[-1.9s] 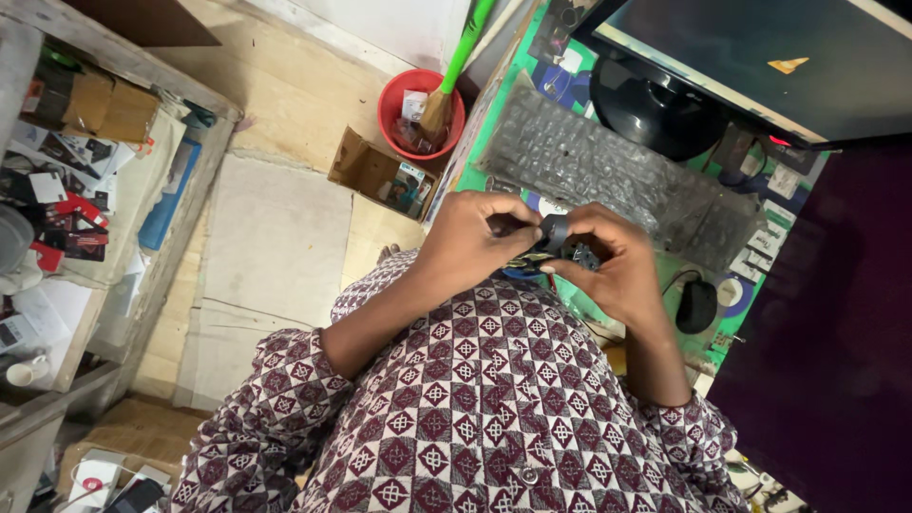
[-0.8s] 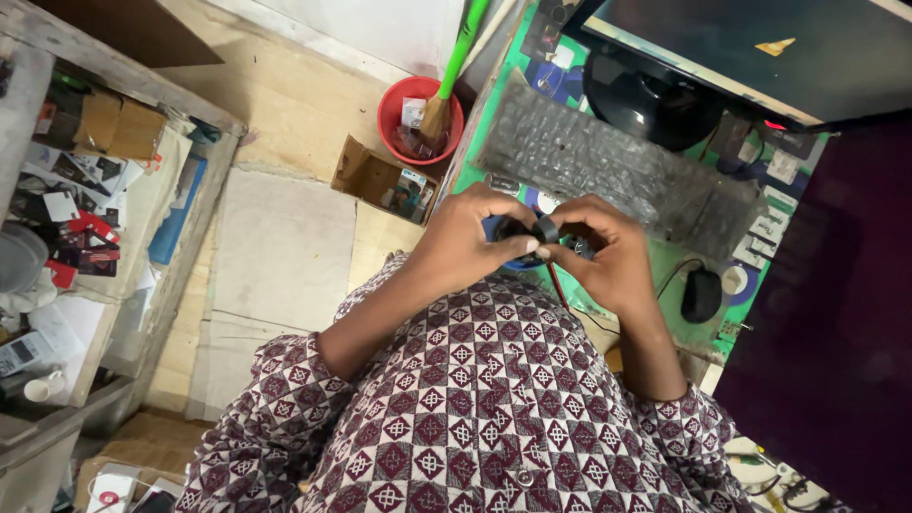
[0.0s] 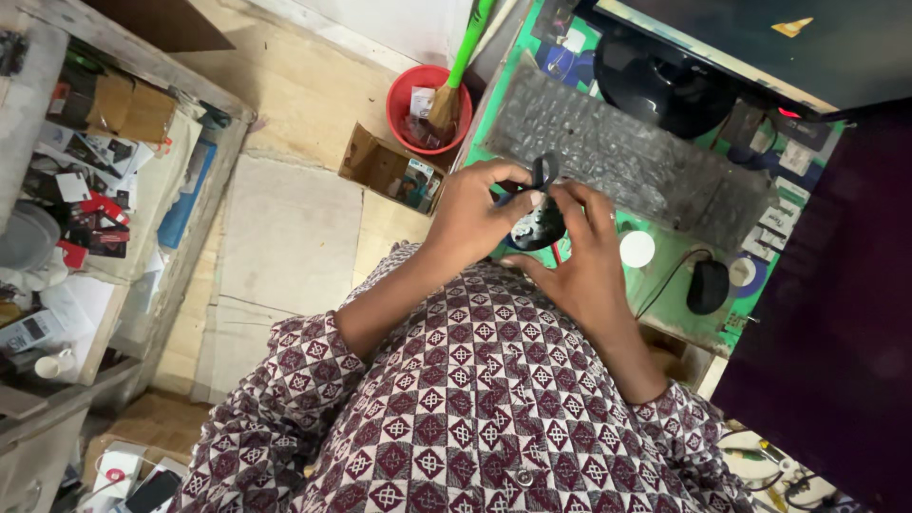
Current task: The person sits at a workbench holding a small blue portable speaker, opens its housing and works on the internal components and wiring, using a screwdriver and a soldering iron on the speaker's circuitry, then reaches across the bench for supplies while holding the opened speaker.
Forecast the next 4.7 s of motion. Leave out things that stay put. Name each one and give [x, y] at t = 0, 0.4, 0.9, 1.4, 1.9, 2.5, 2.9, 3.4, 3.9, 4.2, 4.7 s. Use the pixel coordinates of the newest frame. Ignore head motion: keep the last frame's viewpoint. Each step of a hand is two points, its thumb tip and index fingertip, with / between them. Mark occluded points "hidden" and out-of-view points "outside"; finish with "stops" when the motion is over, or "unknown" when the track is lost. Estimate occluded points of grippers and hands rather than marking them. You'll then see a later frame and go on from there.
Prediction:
left hand: [537, 199]/[529, 180] [536, 198]/[533, 156] [537, 201]/[535, 163] [536, 205]/[537, 170] [533, 201]/[539, 172] [534, 203]/[537, 175] [538, 200]/[540, 174] [542, 193]/[545, 166] [541, 206]/[538, 183] [536, 216]/[533, 202] [535, 207]/[529, 199]
right hand: [513, 255]/[553, 188] [513, 251]/[553, 186] [523, 248]/[554, 180] [524, 252]/[555, 187] [523, 248]/[551, 185] [521, 241]/[550, 185] [523, 237]/[554, 185] [518, 229]/[557, 181] [514, 230]/[566, 189] [511, 240]/[561, 202] [503, 248]/[558, 197]

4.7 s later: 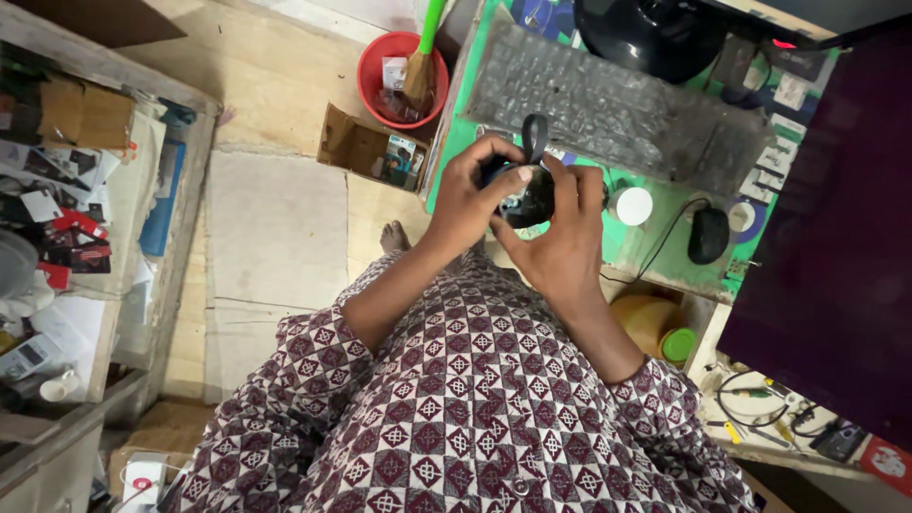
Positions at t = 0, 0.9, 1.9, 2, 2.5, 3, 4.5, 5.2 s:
left hand: [526, 175]/[519, 168] [527, 183]/[529, 174] [528, 172]/[532, 170] [531, 169]/[536, 169] [520, 175]/[527, 171] [520, 195]/[521, 167] [538, 218]/[527, 153] [537, 216]/[516, 147]
right hand: [498, 221]/[549, 163] [506, 222]/[552, 184] [513, 218]/[556, 188] [514, 214]/[558, 186] [546, 200]/[553, 180] [539, 195]/[544, 180] [549, 148]/[611, 157] [493, 154]/[559, 160]

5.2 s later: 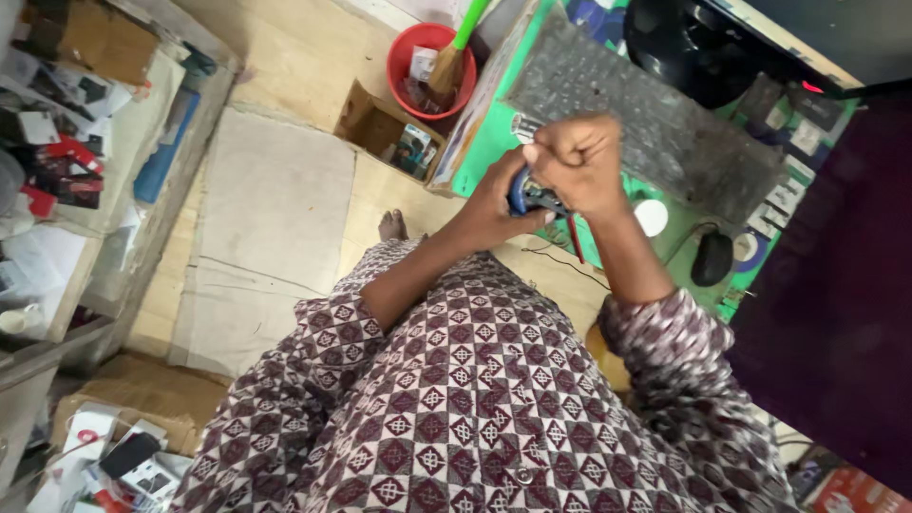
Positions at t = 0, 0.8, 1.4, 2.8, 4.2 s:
left hand: [549, 217]/[540, 146] [569, 217]/[538, 160] [568, 223]/[543, 145] [534, 248]/[537, 172] [542, 240]/[545, 169]
right hand: [524, 143]/[587, 159] [554, 171]/[560, 175] [553, 171]/[565, 183] [521, 235]/[553, 178] [533, 226]/[572, 177]

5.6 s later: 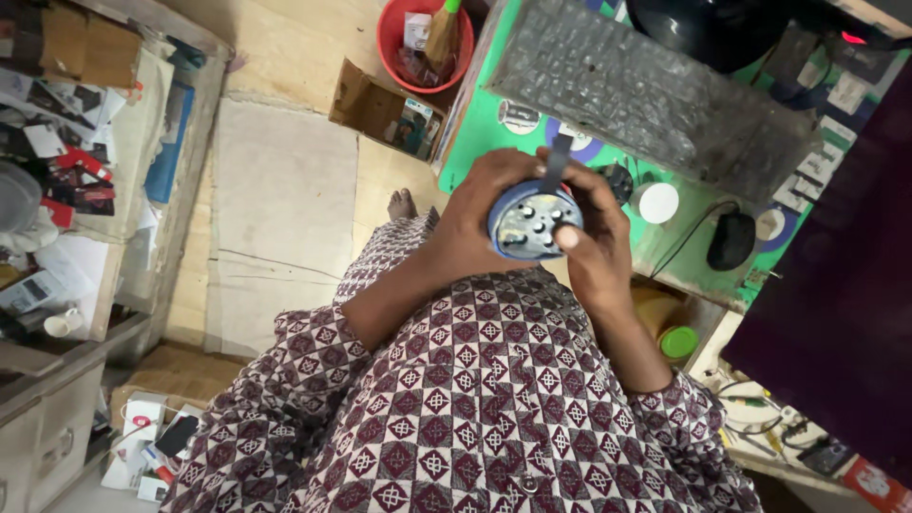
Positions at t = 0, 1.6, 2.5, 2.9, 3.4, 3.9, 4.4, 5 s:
blue portable speaker with black strap: [534, 222] [580, 215] [506, 175] [519, 178] [514, 180] [526, 177] [533, 167] [538, 177]
left hand: [544, 248]/[535, 169] [588, 258]/[581, 150] [535, 209]/[496, 130] [545, 207]/[509, 140] [517, 228]/[480, 141] [502, 165]/[488, 126] [540, 152]/[551, 135] [545, 160]/[559, 147]

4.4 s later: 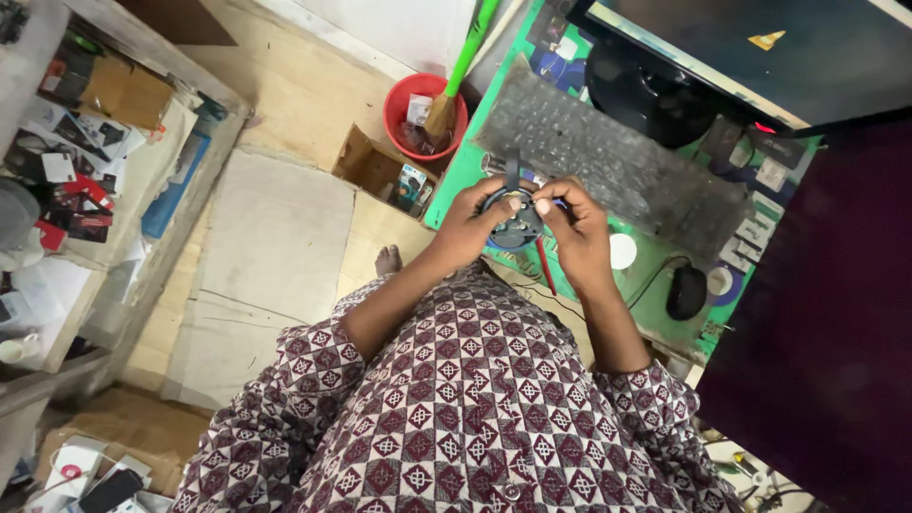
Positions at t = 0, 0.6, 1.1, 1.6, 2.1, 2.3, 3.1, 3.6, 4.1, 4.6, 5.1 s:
blue portable speaker with black strap: [512, 218] [515, 225] [483, 225] [463, 214] [485, 340] [494, 396] [601, 505] [605, 507] [528, 358] [498, 206] [511, 215]
green-handled screwdriver: [725, 465] [725, 465] [725, 465] [725, 465] [725, 465] [725, 465] outside [731, 506] [675, 478] [582, 357] [522, 282]
left hand: [518, 205]/[529, 192] [522, 210]/[535, 201] [483, 225]/[504, 212] [440, 205]/[466, 193] [446, 327]/[479, 310] [449, 372]/[477, 344] [521, 453]/[534, 420] [512, 449]/[531, 415] [485, 318]/[505, 286] [495, 194]/[514, 177] [461, 253]/[476, 239]
right hand: [539, 204]/[537, 202] [549, 215]/[547, 204] [505, 279]/[505, 274] [520, 335]/[526, 331] [666, 455]/[678, 466] [705, 458]/[716, 469] outside [676, 455]/[686, 460] [623, 446]/[625, 424] [541, 324]/[550, 316] [507, 296]/[517, 279]

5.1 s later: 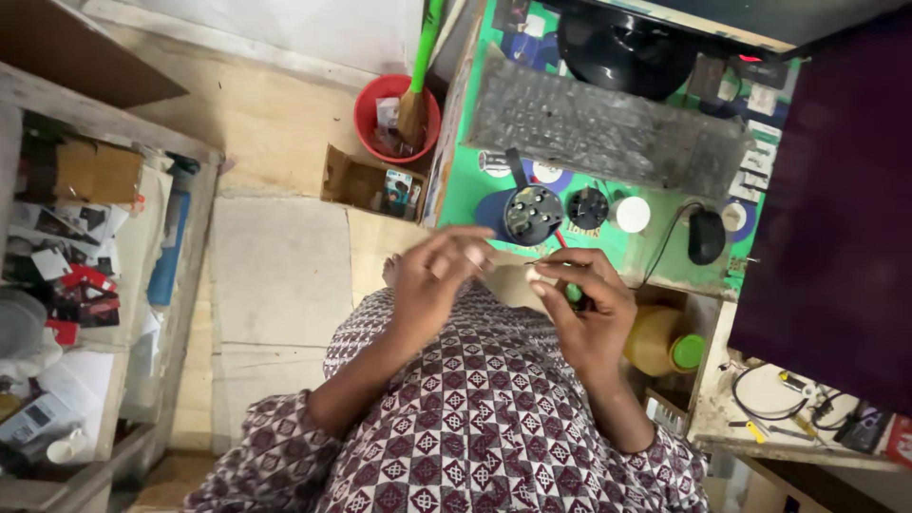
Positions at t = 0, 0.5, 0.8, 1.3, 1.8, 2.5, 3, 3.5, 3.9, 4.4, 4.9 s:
blue portable speaker with black strap: [527, 215] [527, 215] [527, 215] [527, 215] [527, 215] [537, 198] [539, 193] [536, 193] [538, 189] [536, 192] [531, 194]
green-handled screwdriver: [573, 291] [512, 255] [546, 248] [592, 220] [642, 189] [606, 177] [597, 165] [562, 179] [553, 171] [552, 168] [562, 174]
left hand: [480, 254]/[489, 236] [487, 244]/[488, 226] [512, 239]/[502, 225] [513, 215]/[499, 209] [512, 199]/[464, 150] [540, 170]/[549, 151] [545, 164]/[554, 146] [541, 165]/[547, 145] stops
right hand: [536, 285]/[542, 267] [516, 255]/[501, 229] [517, 241]/[511, 219] [518, 223]/[499, 208] [642, 162]/[692, 162] [605, 152]/[644, 151] [577, 139]/[624, 128] [566, 174]/[567, 147] [554, 153]/[591, 137] [551, 154]/[587, 140] [559, 167]/[567, 148]

